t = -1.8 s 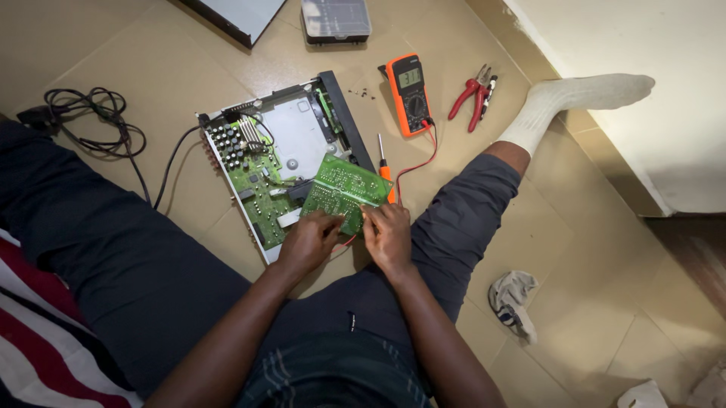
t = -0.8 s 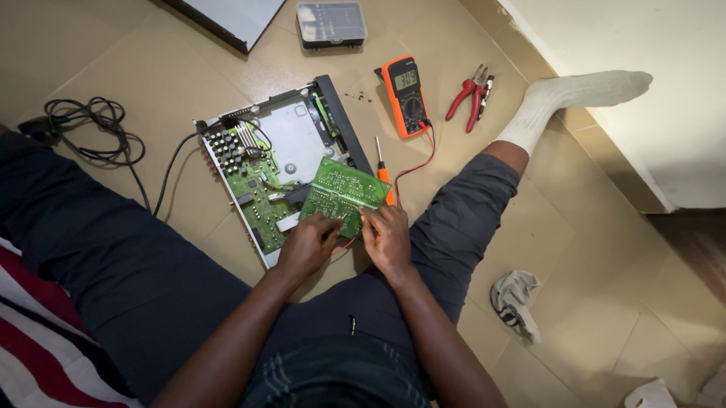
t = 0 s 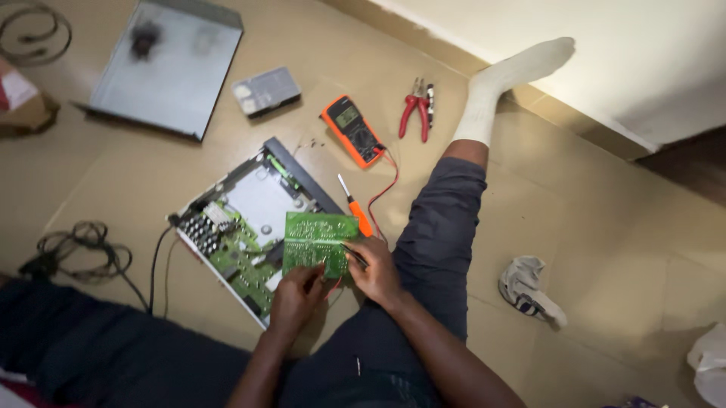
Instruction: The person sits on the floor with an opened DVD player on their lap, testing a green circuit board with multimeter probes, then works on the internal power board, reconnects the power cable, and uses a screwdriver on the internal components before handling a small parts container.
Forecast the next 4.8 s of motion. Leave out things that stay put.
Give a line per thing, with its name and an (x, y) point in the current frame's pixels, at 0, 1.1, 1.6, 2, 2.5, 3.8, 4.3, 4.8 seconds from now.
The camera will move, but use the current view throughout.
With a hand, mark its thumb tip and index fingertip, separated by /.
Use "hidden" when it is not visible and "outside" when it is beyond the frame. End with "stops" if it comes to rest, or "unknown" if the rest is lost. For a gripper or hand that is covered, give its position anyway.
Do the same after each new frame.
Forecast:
green and tan circuit board: (320, 243) (319, 243) (321, 238) (315, 192) (317, 190) stops
red multimeter probe: (316, 275) (315, 275) (317, 271) (312, 225) (314, 222) hidden hidden hidden
black multimeter probe: (356, 256) (359, 214) (366, 208) (357, 159) (358, 155) (356, 198) stops
left hand: (321, 281)/(320, 267) (320, 276)/(321, 263) (323, 273)/(322, 258) (318, 224)/(319, 214) (321, 217)/(320, 209) (321, 215)/(319, 209) (322, 215)/(322, 210) (324, 217)/(325, 210)
right hand: (349, 256)/(350, 246) (345, 214)/(346, 212) (351, 202)/(346, 208) (335, 152)/(330, 157) (337, 150)/(337, 152) (346, 193)/(342, 191) (351, 192)/(346, 190) (353, 193)/(348, 191)

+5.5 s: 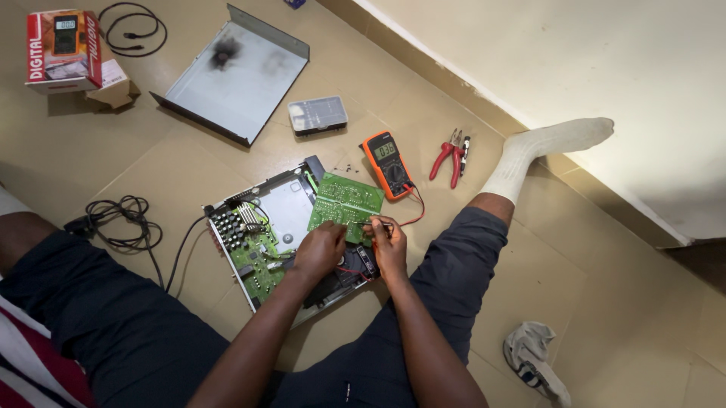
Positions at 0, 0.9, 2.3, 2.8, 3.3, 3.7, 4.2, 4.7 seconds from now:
right hand: (375, 219)/(370, 216) (399, 219)/(393, 223) (377, 219)/(372, 215) stops

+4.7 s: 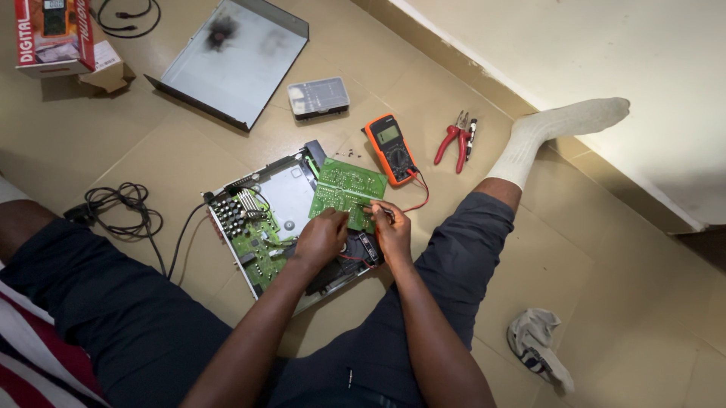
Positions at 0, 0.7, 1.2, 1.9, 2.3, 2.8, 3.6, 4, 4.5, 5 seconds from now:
black multimeter probe: (382, 210) (382, 209) (382, 210) (404, 203) (395, 206) stops
right hand: (374, 205)/(370, 200) (374, 205)/(370, 199) (374, 206)/(370, 200) (411, 200)/(408, 200) (401, 200)/(396, 201) (402, 197)/(396, 199) (402, 198)/(397, 198) (402, 198)/(396, 199) (404, 201)/(399, 204) (401, 201)/(396, 204)

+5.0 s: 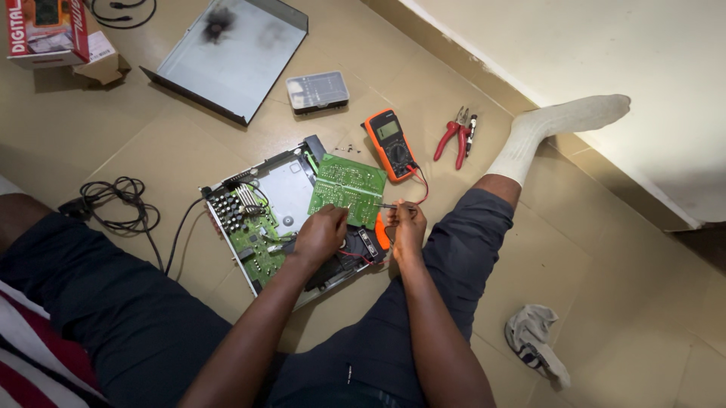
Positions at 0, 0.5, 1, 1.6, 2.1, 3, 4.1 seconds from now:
black multimeter probe: (392, 206) (390, 210) (379, 217) stops
right hand: (401, 197)/(396, 201) (399, 198)/(394, 201) (374, 212)/(372, 213) stops

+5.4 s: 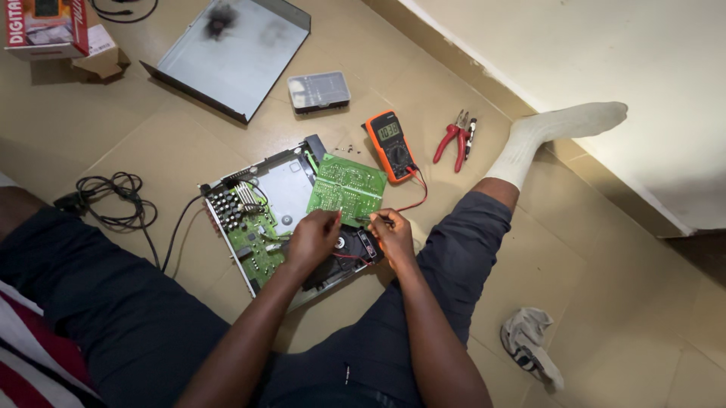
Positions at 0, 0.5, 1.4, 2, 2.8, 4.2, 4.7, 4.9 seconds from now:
red multimeter probe: (335, 222) (325, 222) (327, 228) (329, 229) (337, 231) (419, 221) stops
black multimeter probe: (374, 220) (375, 218) (382, 221) (366, 230) (429, 228) stops
left hand: (337, 225)/(337, 213) (328, 230)/(325, 216) (334, 234)/(333, 223) (345, 238)/(344, 227) (355, 241)/(354, 227) (371, 199)/(365, 197) (374, 219)/(336, 159) (372, 219)/(337, 157)
right hand: (371, 215)/(371, 217) (374, 215)/(374, 216) (380, 223)/(381, 217) (365, 233)/(365, 224) (427, 231)/(432, 223) (418, 215)/(422, 211) (416, 217)/(429, 205) (412, 218)/(426, 204)

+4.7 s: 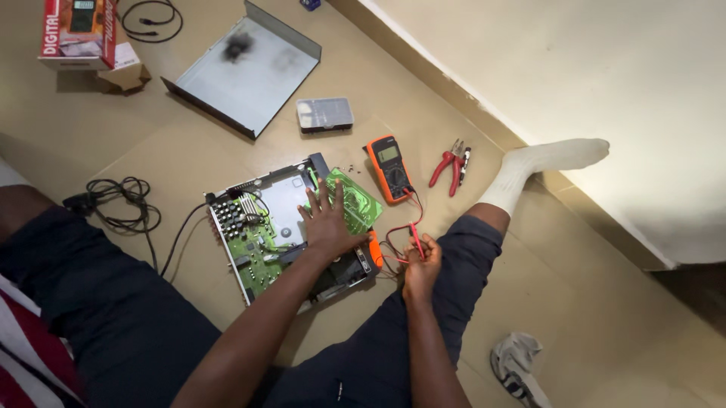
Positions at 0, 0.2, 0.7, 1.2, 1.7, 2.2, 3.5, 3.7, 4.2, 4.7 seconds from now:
green and tan circuit board: (349, 204) (349, 201) (310, 183) (279, 218) (289, 229) (300, 245) (330, 230) (328, 223) (313, 209) (318, 217)
red multimeter probe: (416, 240) (414, 238) (408, 238) (372, 223) stops
black multimeter probe: (423, 249) (421, 247) (422, 247) (420, 248) (404, 243) stops
left hand: (369, 240)/(336, 181) (368, 240)/(338, 178) (324, 205)/(304, 163) (242, 220)/(292, 203) (250, 222)/(306, 214) (286, 224)/(339, 229) (364, 279)/(350, 242) (357, 271)/(342, 239) (320, 249)/(324, 229) (324, 249)/(327, 235)
right hand: (411, 241)/(424, 230) (407, 241)/(421, 228) (405, 247)/(423, 234) (414, 255)/(425, 243) (345, 257)/(355, 234) (322, 289)/(344, 225) (373, 236)/(362, 231) (362, 232)/(362, 222) (347, 221)/(350, 216) (350, 222)/(355, 217)

